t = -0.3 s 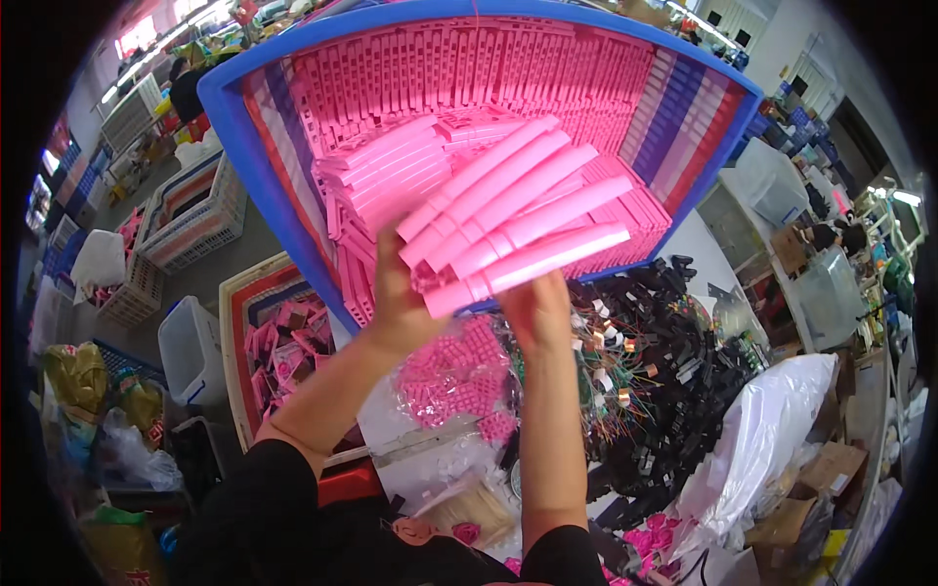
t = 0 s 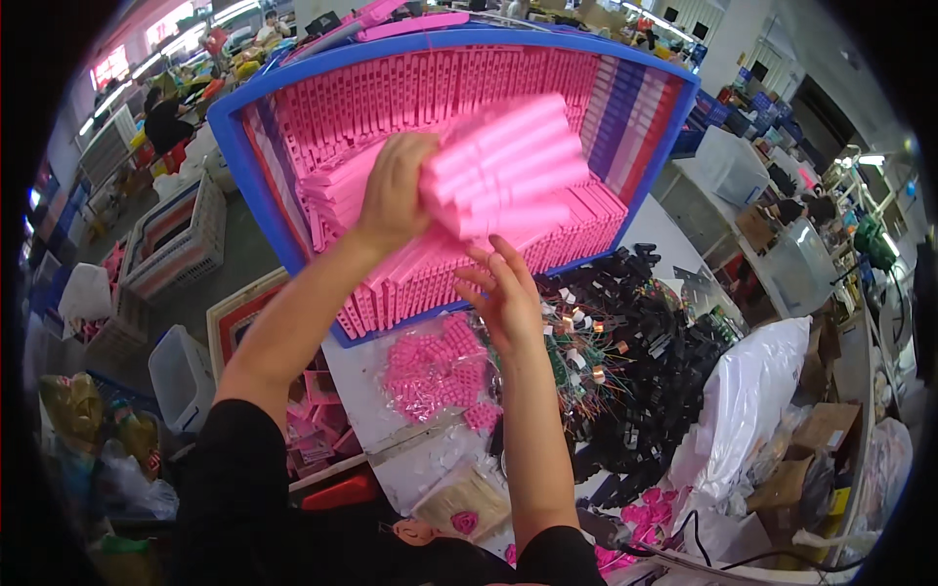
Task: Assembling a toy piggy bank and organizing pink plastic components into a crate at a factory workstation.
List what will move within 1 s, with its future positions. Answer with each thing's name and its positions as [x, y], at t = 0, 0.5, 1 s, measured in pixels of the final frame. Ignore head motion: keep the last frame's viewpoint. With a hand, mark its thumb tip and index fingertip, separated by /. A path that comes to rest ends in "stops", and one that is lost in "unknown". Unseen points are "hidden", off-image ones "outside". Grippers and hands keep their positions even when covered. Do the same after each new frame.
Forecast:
stack of pink plastic panels: [501, 168] [485, 182] [476, 199]
left hand: [446, 180]/[438, 145] [426, 176]/[457, 129] [442, 138]/[445, 124]
right hand: [493, 257]/[490, 240] [516, 336]/[506, 324] [522, 316]/[518, 301]

